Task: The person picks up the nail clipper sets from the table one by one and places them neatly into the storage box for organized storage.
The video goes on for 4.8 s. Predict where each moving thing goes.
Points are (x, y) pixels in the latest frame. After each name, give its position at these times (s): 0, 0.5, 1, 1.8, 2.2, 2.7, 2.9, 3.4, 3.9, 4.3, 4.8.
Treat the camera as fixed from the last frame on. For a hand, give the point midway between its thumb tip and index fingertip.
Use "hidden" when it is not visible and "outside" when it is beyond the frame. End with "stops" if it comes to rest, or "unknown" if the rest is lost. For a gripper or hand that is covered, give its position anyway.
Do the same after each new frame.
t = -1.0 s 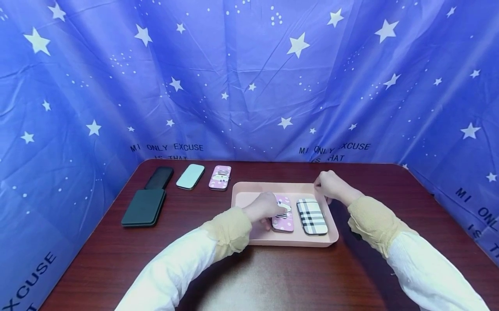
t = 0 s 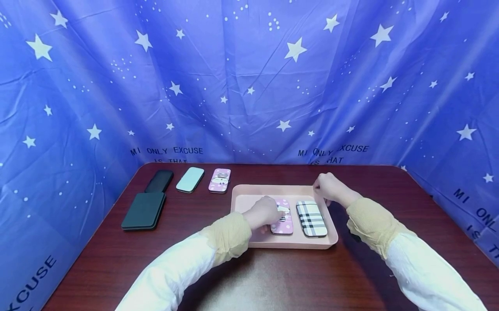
left hand: (284, 216) (282, 213) (281, 205) (281, 184) (274, 182) (244, 185) (232, 187) (201, 184) (172, 178) (160, 179) (150, 188)

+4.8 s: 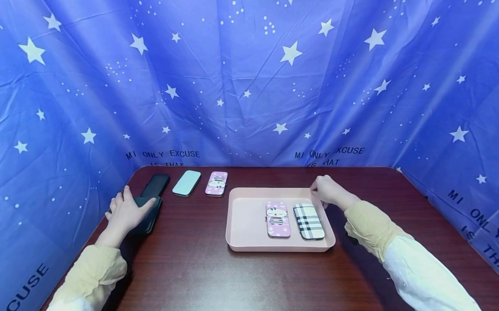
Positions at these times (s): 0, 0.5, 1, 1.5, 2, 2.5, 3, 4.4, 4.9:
large dark green nail clipper case: (142, 217) (142, 217) (142, 216) (141, 216) (143, 215) (144, 213) (145, 213) (156, 206) (166, 199)
left hand: (145, 192) (143, 197) (147, 202) (146, 202) (142, 199) (143, 199) (145, 202) (158, 194) (167, 187)

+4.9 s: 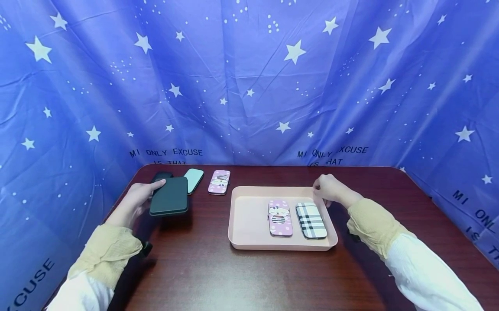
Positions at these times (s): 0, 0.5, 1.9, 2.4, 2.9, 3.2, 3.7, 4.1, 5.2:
large dark green nail clipper case: (170, 196) (186, 193) (235, 198) (245, 201) (248, 208) (250, 210) (254, 212) (255, 213) (252, 217)
left hand: (170, 184) (189, 182) (237, 184) (245, 186) (252, 192) (253, 193) (256, 195) (256, 196) (261, 203)

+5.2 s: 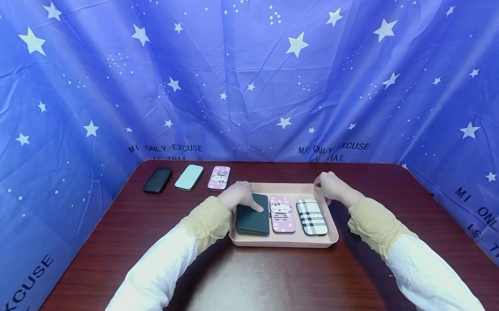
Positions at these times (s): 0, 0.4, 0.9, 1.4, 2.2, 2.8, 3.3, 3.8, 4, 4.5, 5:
left hand: (261, 199) (261, 199) (263, 200) (262, 201) (260, 182) (254, 156) (244, 157) (240, 163) (238, 164) (231, 166) (227, 172)

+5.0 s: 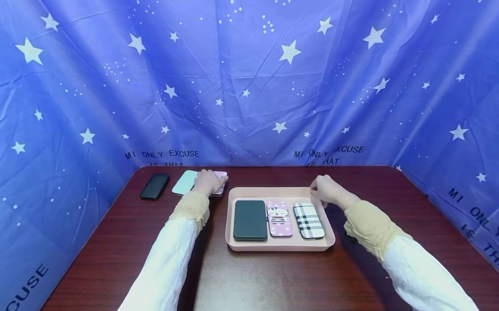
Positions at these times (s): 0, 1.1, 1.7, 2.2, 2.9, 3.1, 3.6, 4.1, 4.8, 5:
pink cartoon nail clipper case: (218, 183) (217, 182) (217, 182) (219, 182) (222, 170) (224, 169) (227, 166) (230, 162) (243, 165) (247, 166)
left hand: (224, 177) (225, 178) (222, 178) (221, 178) (224, 167) (226, 165) (231, 162) (234, 159) (247, 160) (251, 161)

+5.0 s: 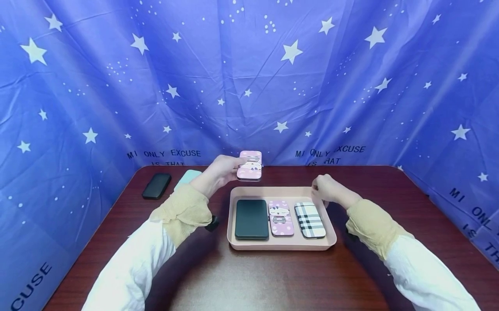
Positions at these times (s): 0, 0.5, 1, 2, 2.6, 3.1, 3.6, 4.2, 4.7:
pink cartoon nail clipper case: (249, 165) (270, 172) (290, 181) (305, 200) (309, 208) (311, 216) stops
left hand: (253, 161) (273, 168) (294, 177) (308, 196) (313, 203) (314, 211) (313, 211) (313, 213) (310, 215)

